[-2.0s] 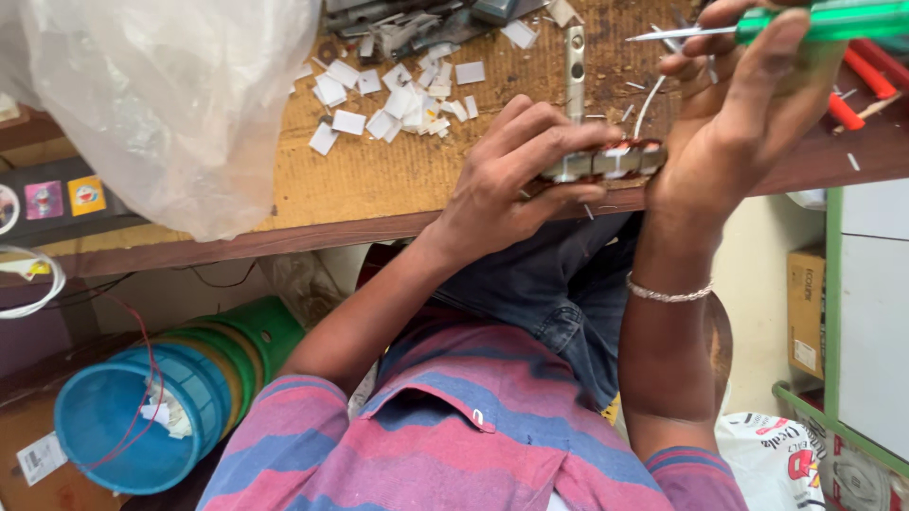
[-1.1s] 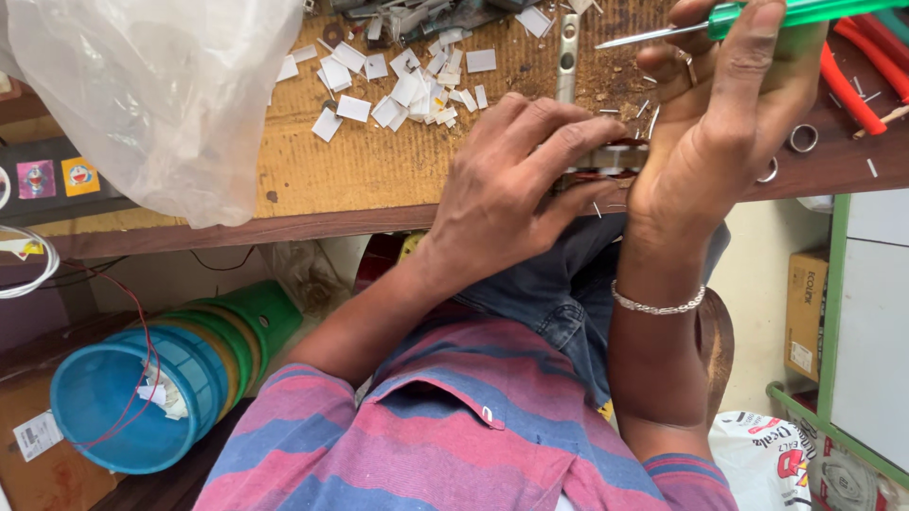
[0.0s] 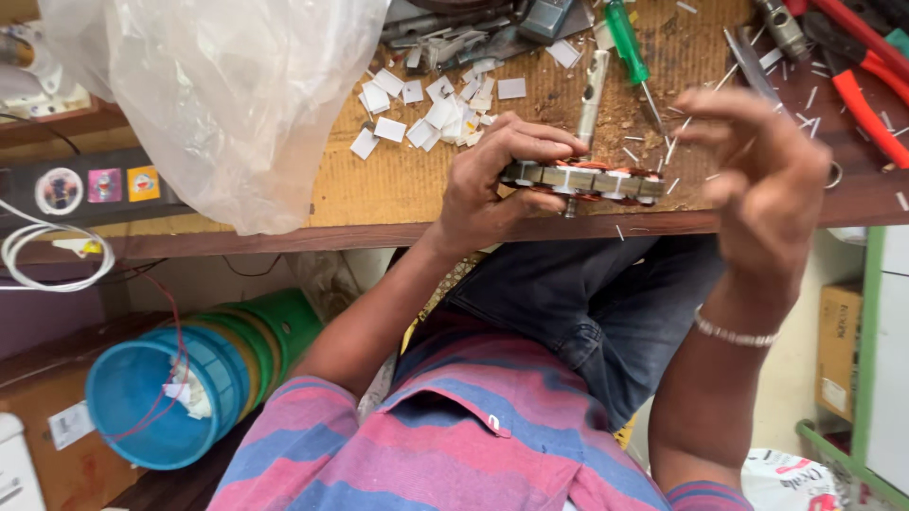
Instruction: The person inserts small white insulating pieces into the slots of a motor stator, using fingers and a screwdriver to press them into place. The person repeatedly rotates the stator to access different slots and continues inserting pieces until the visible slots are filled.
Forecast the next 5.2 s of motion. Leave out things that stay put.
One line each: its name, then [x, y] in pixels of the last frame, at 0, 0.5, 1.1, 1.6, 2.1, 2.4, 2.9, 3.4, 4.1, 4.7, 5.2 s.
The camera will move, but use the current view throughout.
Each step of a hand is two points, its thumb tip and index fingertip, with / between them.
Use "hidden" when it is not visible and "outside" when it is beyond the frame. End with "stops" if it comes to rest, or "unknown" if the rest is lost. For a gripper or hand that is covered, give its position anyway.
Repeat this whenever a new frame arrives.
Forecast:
motor stator with copper coils and metal shaft: [582, 180] [578, 178] [571, 199] [573, 213] [606, 173] [611, 185] [598, 179] [586, 191] [591, 185] [600, 182] [577, 170]
left hand: [559, 206]/[550, 153] [574, 221]/[561, 146] [575, 228]/[568, 173] [573, 241]/[564, 194] [584, 219]/[567, 149] [613, 223]/[620, 144] [599, 211]/[590, 151] [584, 223]/[568, 170] [583, 213]/[578, 150] [596, 212]/[598, 156] [553, 200]/[542, 151]
right hand: [708, 186]/[699, 105] [600, 202]/[617, 149] [575, 223]/[598, 177] [578, 235]/[598, 187] [590, 195]/[636, 147] [604, 193]/[662, 116] [599, 194]/[616, 141] [590, 209]/[620, 146] [588, 196]/[619, 153] [596, 208]/[621, 162] [608, 187]/[621, 130]

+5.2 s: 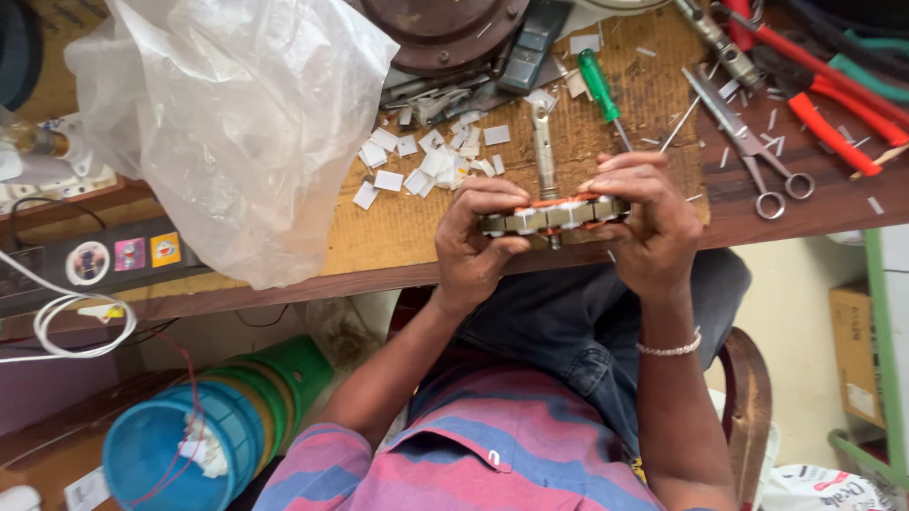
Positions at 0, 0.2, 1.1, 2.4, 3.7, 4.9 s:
motor stator with copper coils and metal shaft: [554, 216] [571, 200] [571, 212] [571, 209] [577, 199] [573, 223]
left hand: [535, 244]/[521, 200] [561, 239]/[525, 179] [578, 238]/[563, 187] [563, 233]/[556, 188] [553, 223]/[538, 176] [581, 249]/[571, 199]
right hand: [581, 231]/[590, 177] [596, 224]/[603, 168] [575, 239]/[586, 188] [562, 229]/[583, 188] [607, 241]/[633, 163] [580, 245]/[592, 199]

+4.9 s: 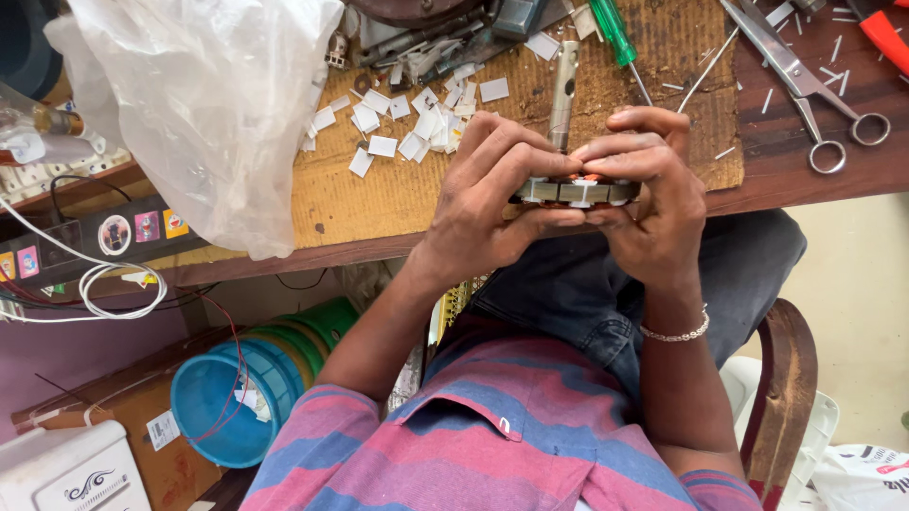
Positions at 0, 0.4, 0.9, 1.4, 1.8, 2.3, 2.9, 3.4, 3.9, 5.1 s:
motor stator with copper coils and metal shaft: [568, 190] [576, 165] [570, 178] [559, 180] [549, 176] [548, 181] [579, 174] [575, 170] [538, 165] [547, 182]
left hand: [579, 220]/[565, 162] [556, 205]/[548, 137] [573, 215]/[577, 135] [562, 230]/[555, 133] [551, 210]/[550, 150] [543, 218]/[544, 150] [560, 201]/[549, 121] [571, 185]/[563, 132] [494, 188]/[502, 112] [550, 232]/[528, 155]
right hand: [572, 216]/[593, 161] [583, 204]/[614, 137] [562, 199]/[592, 148] [543, 201]/[575, 153] [570, 212]/[587, 135] [553, 210]/[575, 148] [584, 210]/[612, 140] [558, 189]/[595, 145] [571, 194]/[584, 129] [568, 207]/[578, 143]

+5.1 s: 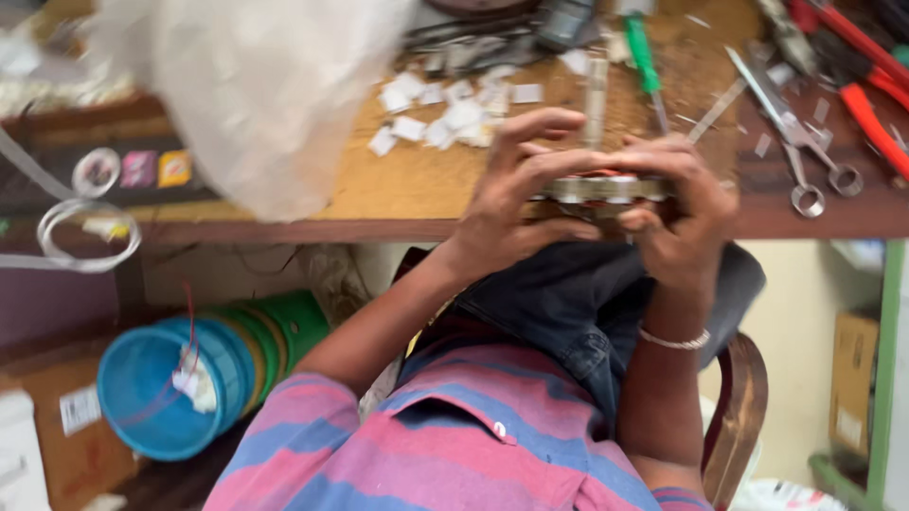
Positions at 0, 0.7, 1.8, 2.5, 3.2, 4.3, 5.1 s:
motor stator with copper coils and metal shaft: [599, 190] [593, 211] [600, 213] [585, 177] [604, 189] [601, 181] [606, 202]
left hand: [592, 237]/[592, 162] [585, 241]/[585, 171] [596, 244]/[594, 194] [581, 210]/[569, 153] [579, 200]/[588, 151] [589, 208]/[578, 140] [589, 224]/[597, 174]
right hand: [619, 215]/[626, 161] [596, 227]/[629, 175] [597, 240]/[620, 191] [604, 196]/[637, 152] [589, 210]/[628, 159] [609, 205]/[643, 162] [600, 232]/[627, 178]

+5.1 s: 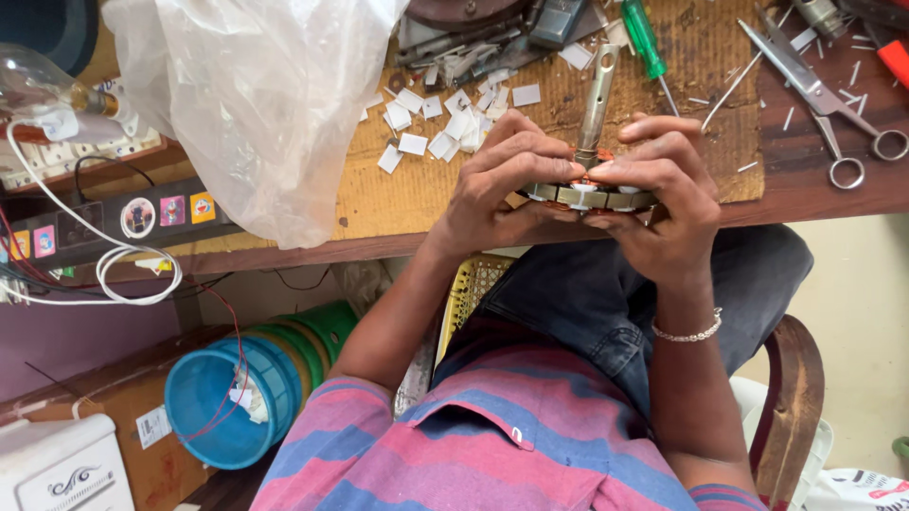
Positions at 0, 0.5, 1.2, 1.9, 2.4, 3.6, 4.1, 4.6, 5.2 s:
motor stator with copper coils and metal shaft: [585, 194] [600, 169] [596, 162] [597, 157] [591, 164] [563, 186] [564, 184] [586, 174] [589, 183]
left hand: [573, 217]/[573, 168] [571, 208]/[566, 142] [573, 179]/[568, 135] [588, 194]/[600, 123] [578, 198]/[587, 128] [548, 204]/[551, 153] [551, 203]/[548, 159] [547, 203]/[536, 154] [578, 207]/[579, 160]
right hand: [580, 225]/[605, 168] [604, 200]/[628, 147] [579, 183]/[613, 141] [589, 173]/[625, 127] [592, 179]/[619, 147] [548, 200]/[574, 157] [545, 207]/[579, 168] [596, 200]/[619, 149] [595, 208]/[618, 151]

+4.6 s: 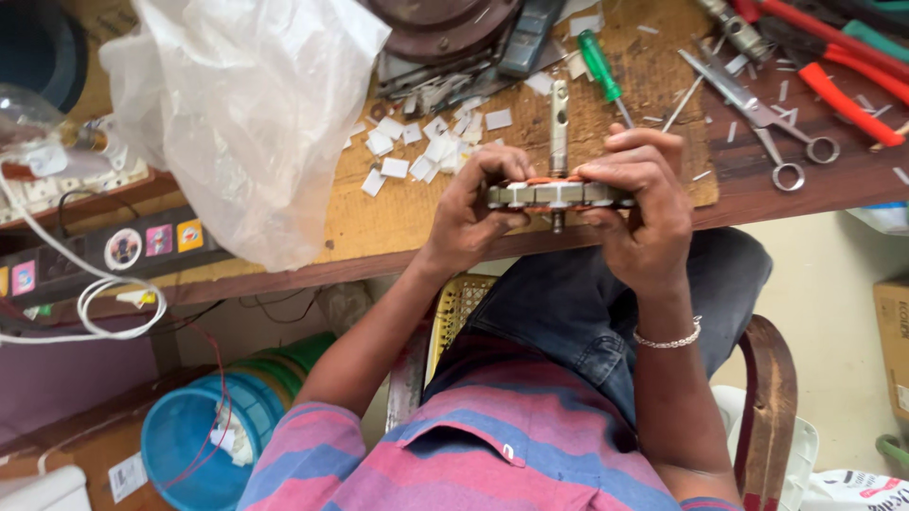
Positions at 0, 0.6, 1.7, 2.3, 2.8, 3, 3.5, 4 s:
motor stator with copper coils and metal shaft: [560, 194] [563, 203] [540, 233] [575, 182] [584, 180] [585, 179] [575, 154] [583, 149]
left hand: [527, 223]/[513, 179] [555, 225]/[552, 182] [539, 257]/[530, 215] [573, 207]/[572, 146] [577, 200]/[576, 148] [573, 201]/[574, 153] [572, 185]/[552, 128] [592, 178]/[573, 116]
right hand: [570, 216]/[587, 170] [570, 225]/[587, 172] [549, 257]/[565, 209] [572, 198]/[594, 152] [569, 194]/[604, 167] [567, 196]/[605, 162] [731, 300]/[722, 297] [835, 448]/[820, 435]

